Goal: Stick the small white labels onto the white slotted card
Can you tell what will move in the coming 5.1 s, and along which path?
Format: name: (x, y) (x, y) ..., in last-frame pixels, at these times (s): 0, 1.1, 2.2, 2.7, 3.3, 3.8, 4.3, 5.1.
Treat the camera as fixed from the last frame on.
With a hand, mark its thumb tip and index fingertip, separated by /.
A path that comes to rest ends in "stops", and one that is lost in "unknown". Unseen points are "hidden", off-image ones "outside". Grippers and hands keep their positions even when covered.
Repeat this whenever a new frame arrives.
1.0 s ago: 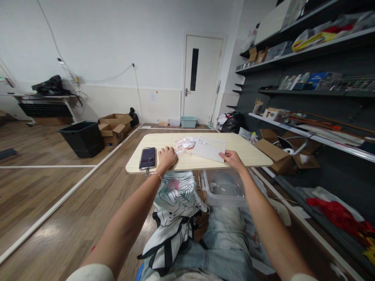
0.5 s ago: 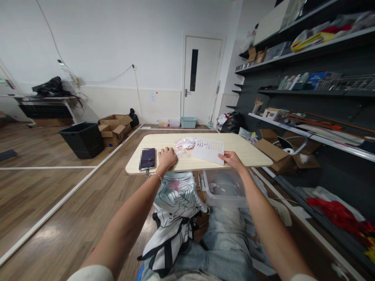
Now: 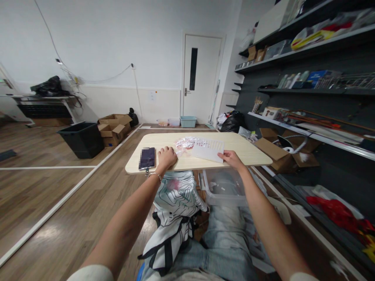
white slotted card: (207, 150) (208, 149) (209, 150) (208, 148) (206, 152) (205, 152) (203, 153) (201, 154)
right hand: (217, 154)/(215, 155) (216, 155)/(215, 155) (216, 153)/(215, 153) (215, 153)/(214, 153) (214, 156)/(212, 155) (214, 154)/(212, 154) (213, 155)/(212, 157) (210, 157)/(208, 158)

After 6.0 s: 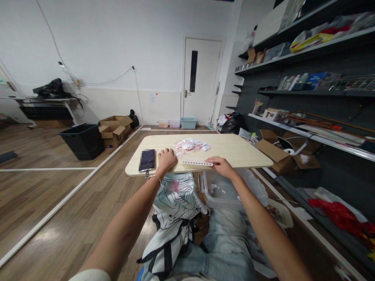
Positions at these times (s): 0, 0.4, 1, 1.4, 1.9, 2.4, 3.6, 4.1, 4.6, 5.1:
white slotted card: (197, 163) (197, 164) (199, 163) (199, 162) (198, 161) (202, 155) (201, 155) (206, 150) (214, 145) (228, 144)
right hand: (207, 164)/(205, 163) (208, 166)/(206, 165) (209, 165)/(209, 167) (210, 163)/(211, 167) (209, 164)/(214, 169) (212, 158)/(210, 161) (209, 160)/(209, 161) (213, 157)/(212, 157) (220, 150)/(219, 152) (233, 147)/(231, 151)

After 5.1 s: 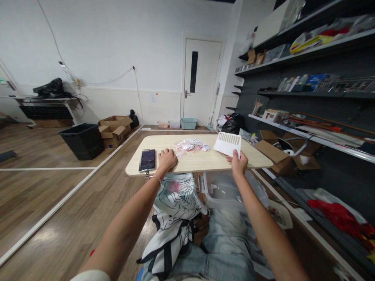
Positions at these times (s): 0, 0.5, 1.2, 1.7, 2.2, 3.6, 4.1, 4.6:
white slotted card: (228, 144) (216, 147) (215, 147) (216, 147) (218, 148) (211, 161) (218, 160) (216, 159)
right hand: (233, 147)/(231, 152) (223, 149)/(222, 152) (222, 149)/(222, 152) (224, 149)/(222, 153) (224, 153)/(226, 152) (222, 161)/(219, 161) (227, 158)/(230, 158) (225, 160)/(223, 160)

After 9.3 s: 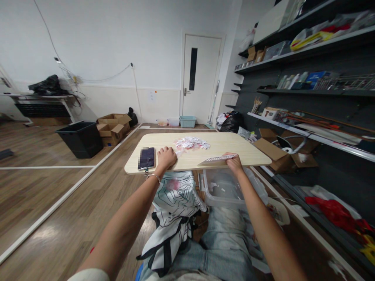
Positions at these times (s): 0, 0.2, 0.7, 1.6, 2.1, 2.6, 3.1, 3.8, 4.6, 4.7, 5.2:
white slotted card: (217, 160) (217, 160) (217, 160) (217, 160) (217, 160) (217, 160) (217, 159) (211, 157) (213, 151) stops
right hand: (227, 161)/(224, 160) (227, 161)/(225, 160) (227, 161)/(226, 160) (226, 160)/(224, 160) (226, 160)/(224, 160) (225, 160)/(224, 160) (225, 161)/(223, 160) (222, 160)/(220, 161) (216, 157)/(216, 158) (216, 157)/(216, 158) (217, 153)/(216, 154)

